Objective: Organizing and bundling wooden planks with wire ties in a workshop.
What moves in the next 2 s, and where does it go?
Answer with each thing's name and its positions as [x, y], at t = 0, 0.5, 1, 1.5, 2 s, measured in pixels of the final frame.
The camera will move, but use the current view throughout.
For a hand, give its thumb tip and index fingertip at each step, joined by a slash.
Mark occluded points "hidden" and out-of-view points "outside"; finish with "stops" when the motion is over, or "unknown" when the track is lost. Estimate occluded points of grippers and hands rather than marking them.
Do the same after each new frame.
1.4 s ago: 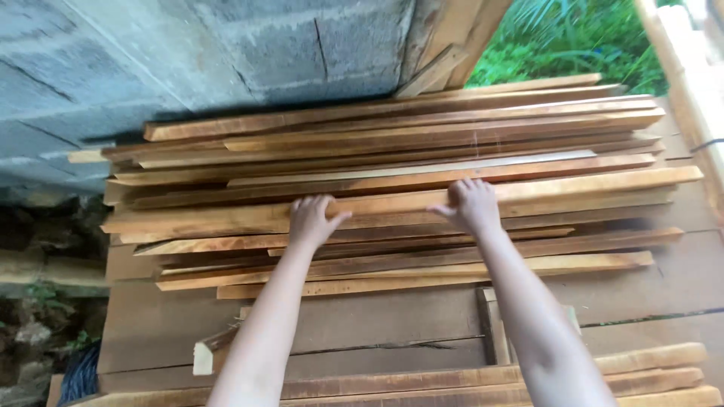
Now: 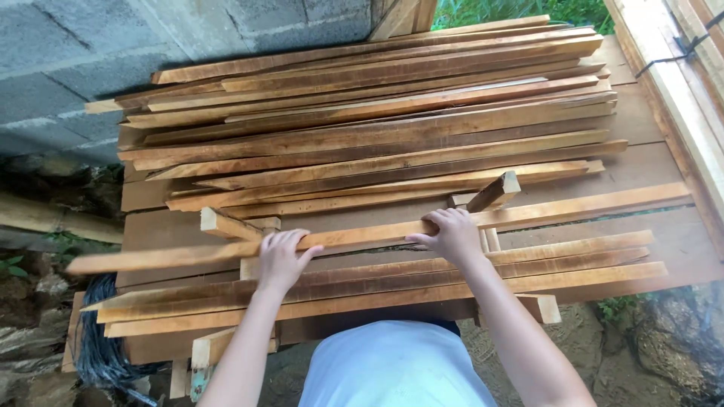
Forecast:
long light-brown wooden plank: [379, 234] [376, 242] [374, 255] [371, 261] [370, 261]
left hand: [321, 249]/[308, 235] [326, 250]/[319, 242] [332, 268]/[319, 256] [335, 277]/[323, 265] [341, 288]/[326, 263]
right hand: [412, 240]/[425, 221] [406, 243]/[411, 232] [397, 252]/[411, 244] [401, 263]/[410, 249] [401, 266]/[407, 249]

